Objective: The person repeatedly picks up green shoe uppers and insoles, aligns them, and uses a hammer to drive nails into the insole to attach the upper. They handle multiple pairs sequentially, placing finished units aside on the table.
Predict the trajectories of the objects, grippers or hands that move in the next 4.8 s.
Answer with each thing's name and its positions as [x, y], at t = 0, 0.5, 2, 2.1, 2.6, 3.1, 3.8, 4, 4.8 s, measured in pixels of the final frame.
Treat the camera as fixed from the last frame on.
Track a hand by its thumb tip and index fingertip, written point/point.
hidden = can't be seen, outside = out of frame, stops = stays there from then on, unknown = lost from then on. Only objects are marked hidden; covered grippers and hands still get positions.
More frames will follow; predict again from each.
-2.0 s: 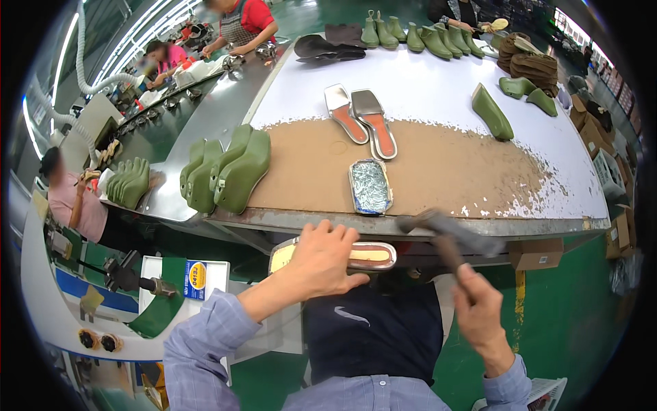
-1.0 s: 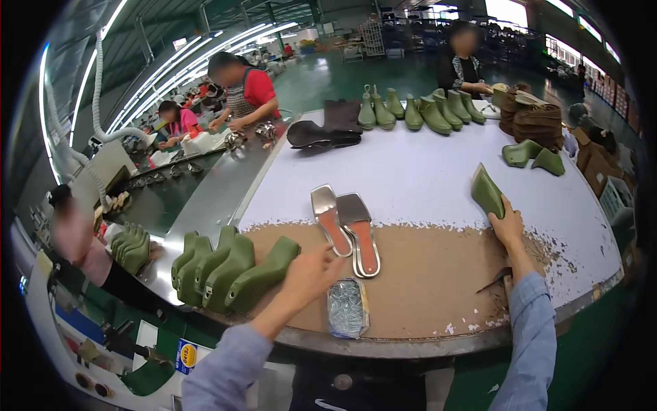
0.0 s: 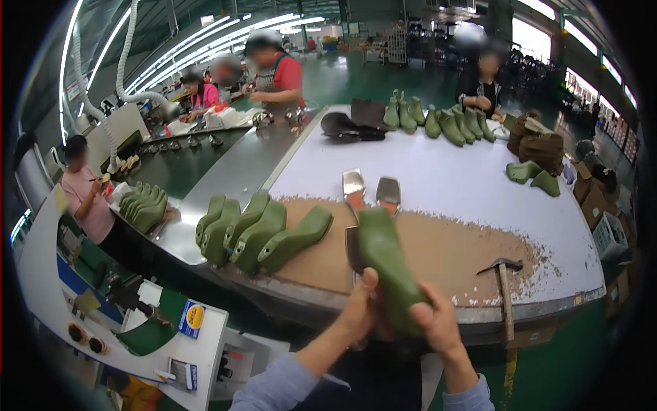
hammer with wooden handle: [505, 290] [505, 290] [505, 290] [505, 290] [511, 281] [468, 323] [447, 340] [435, 348] [461, 343]
green shoe last: [390, 269] [368, 321] [331, 340] stops
silver and orange insole: [355, 252] [352, 288] [327, 331] stops
left hand: [364, 265]/[388, 258] [295, 280]/[331, 240] [372, 292]/[369, 284] [363, 315]/[361, 311] [364, 331]/[363, 328] [364, 333]/[364, 330] [367, 335]/[367, 332] [371, 336]/[368, 332] [346, 351]/[354, 326]
right hand: [407, 309]/[412, 280] [382, 344]/[409, 316] [354, 350]/[360, 331] [354, 351]/[359, 330] [515, 311]/[515, 294] [464, 362]/[476, 339] [445, 381]/[456, 360] [434, 382]/[436, 365] [459, 381]/[475, 363]

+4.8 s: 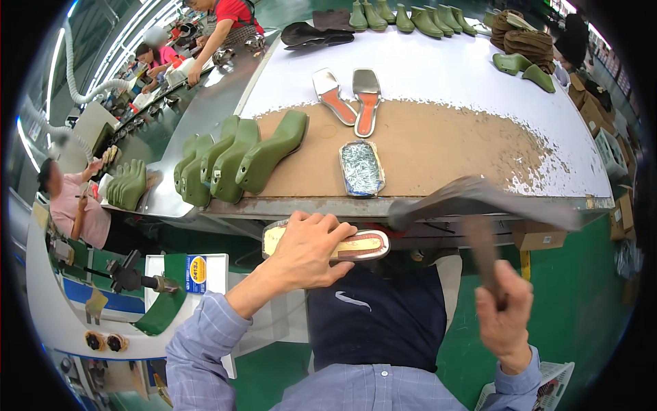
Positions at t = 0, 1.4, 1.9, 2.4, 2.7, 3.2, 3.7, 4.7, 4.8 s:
hammer with wooden handle: [480, 236] [473, 169] [481, 161] [481, 162] [478, 162] [481, 164] [449, 175] [478, 187] [513, 182]
green shoe last: [326, 250] [324, 248] [288, 174] [294, 159] [294, 159] [297, 148] [296, 158] [330, 148] [330, 147]
silver and orange insole: [326, 241] [324, 240] hidden hidden hidden hidden [276, 132] [298, 117] [296, 112]
left hand: [349, 265]/[351, 232] [345, 260]/[354, 223] [285, 203]/[264, 207] [265, 175]/[257, 181] [259, 177]/[250, 172] [304, 165]/[283, 132] [265, 134]/[302, 137] [298, 118]/[326, 112] [294, 117]/[325, 112]
right hand: [485, 286]/[502, 260] [488, 213]/[488, 190] [493, 200]/[491, 186] [493, 198]/[489, 184] [493, 200]/[489, 185] [497, 201]/[492, 188] [451, 237]/[463, 189] [433, 254]/[473, 221] [462, 250]/[506, 216]

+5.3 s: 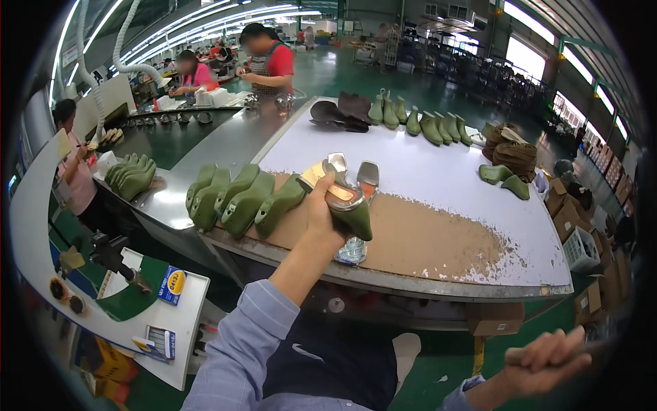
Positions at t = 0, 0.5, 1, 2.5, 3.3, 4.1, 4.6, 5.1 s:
hammer with wooden handle: [585, 349] [581, 343] [503, 289] [442, 252] stops
green shoe last with insole: [279, 206] [279, 206] [279, 206] [279, 206] [279, 206] [247, 196] [200, 184] [195, 183]
green shoe last: [347, 211] [342, 218] [319, 208] [309, 232] [312, 236] [268, 212] [209, 201] [202, 195]
silver and orange insole: [333, 186] [326, 194] [326, 199] hidden hidden hidden hidden hidden
silver and orange insole: [368, 182] [368, 182] [368, 182] [368, 182] [368, 182] [368, 182] [366, 182] [336, 169]
pair of green shoe lasts: [206, 196] [206, 196] [206, 196] [208, 190] [153, 178] stops
left hand: [329, 172]/[349, 181] [329, 185]/[336, 192] [342, 207]/[323, 194] [213, 217]/[195, 204] [215, 199]/[208, 187] [216, 201]/[208, 188] [203, 212]/[198, 194] [226, 194]/[222, 189]
right hand: [575, 355]/[559, 342] [561, 344]/[532, 343] [447, 319]/[484, 295] [398, 259]/[405, 250] [307, 229]/[323, 237] [252, 215]/[275, 216] [345, 204]/[368, 196] [334, 197]/[344, 183]

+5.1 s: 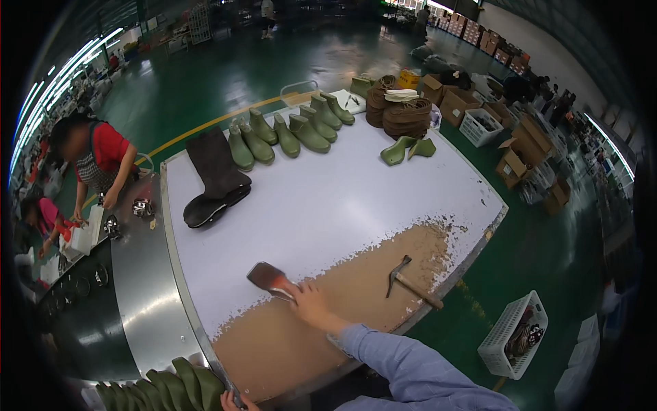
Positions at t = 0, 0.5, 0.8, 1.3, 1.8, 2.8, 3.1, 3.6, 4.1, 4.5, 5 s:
green shoe last: [397, 150] [397, 150] [397, 150] [397, 150] [359, 203] [273, 323] [268, 355] [326, 409] [371, 384] [367, 393] [361, 388]
green shoe last: [422, 148] [422, 148] [422, 148] [423, 149] [381, 192] [316, 281] stops
silver and orange insole: [277, 285] [364, 236] [451, 216] [458, 200] [458, 201] [377, 272] [392, 256] [361, 265] [376, 371] [358, 387] [357, 379]
silver and orange insole: [271, 284] [358, 238] [446, 219] [451, 205] [456, 204] [399, 248] stops
left hand: [241, 393]/[232, 391] [297, 371]/[290, 365] [355, 315]/[348, 307] [417, 156]/[412, 140] [371, 204]/[366, 187] [287, 344]/[255, 328] [270, 363]/[265, 353] outside/[316, 390] [377, 393]/[359, 374] [329, 398]/[318, 387] [345, 328]/[341, 325]
right hand: [294, 303]/[290, 284] [366, 268]/[373, 252] [448, 237]/[453, 225] [458, 222]/[461, 209] [460, 220]/[464, 209] [392, 286]/[380, 279] [400, 275]/[400, 259] [373, 282]/[369, 272] [382, 393]/[371, 366] [379, 378]/[369, 364] [375, 376]/[364, 364]

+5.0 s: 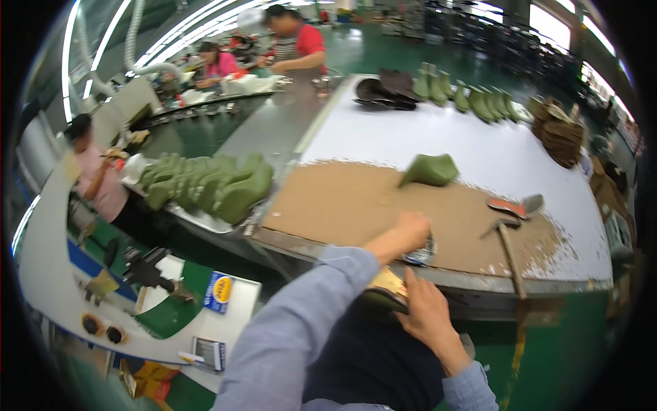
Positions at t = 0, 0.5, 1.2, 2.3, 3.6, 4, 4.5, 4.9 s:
hammer with wooden handle: [508, 250] [508, 250] [508, 250] [511, 242] [492, 308] [570, 284] [616, 275] [504, 273]
left hand: [420, 242]/[420, 237] [427, 236]/[431, 233] [428, 238]/[429, 236] [413, 293]/[412, 291] [403, 313]/[406, 285] stops
right hand: [401, 313]/[411, 270] [402, 314]/[411, 269] [400, 310]/[408, 271] [516, 272]/[516, 252] [479, 355]/[501, 327] [516, 353]/[545, 320] [538, 351]/[558, 316] [507, 318]/[517, 294]

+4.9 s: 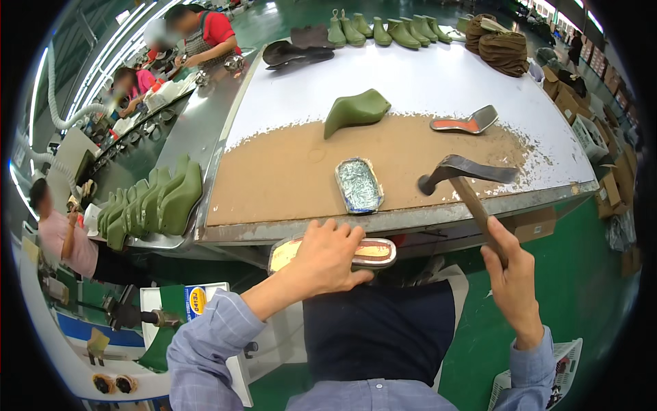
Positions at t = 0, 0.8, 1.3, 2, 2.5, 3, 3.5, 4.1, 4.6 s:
hammer with wooden handle: [469, 197] [518, 184] [518, 184] [518, 184] [518, 184] [518, 184] [518, 184] [518, 184] [516, 175]
green shoe last: [333, 260] [221, 169] [217, 176] stops
green shoe last: [356, 110] [356, 110] [354, 109] [350, 187] [311, 275] [323, 250] [325, 251] [330, 267] [332, 263]
silver and orange insole: [464, 123] [471, 123] [448, 123] [327, 140] [290, 266] [314, 260] [318, 260] [323, 259] [333, 255]
left hand: [370, 272]/[360, 239] [220, 194]/[204, 184] [336, 123]/[330, 118] [303, 152]/[295, 130] [333, 180]/[338, 173] [367, 187]/[365, 185] [368, 189]/[366, 183] [353, 235]/[352, 231] [372, 254]/[369, 251]
right hand: [487, 248]/[491, 219] [460, 127]/[455, 145] [461, 139]/[458, 142] [388, 242]/[395, 171] [358, 274]/[345, 246] [358, 274]/[349, 245] [361, 273]/[348, 245] [364, 276]/[362, 238] [520, 197]/[520, 178]

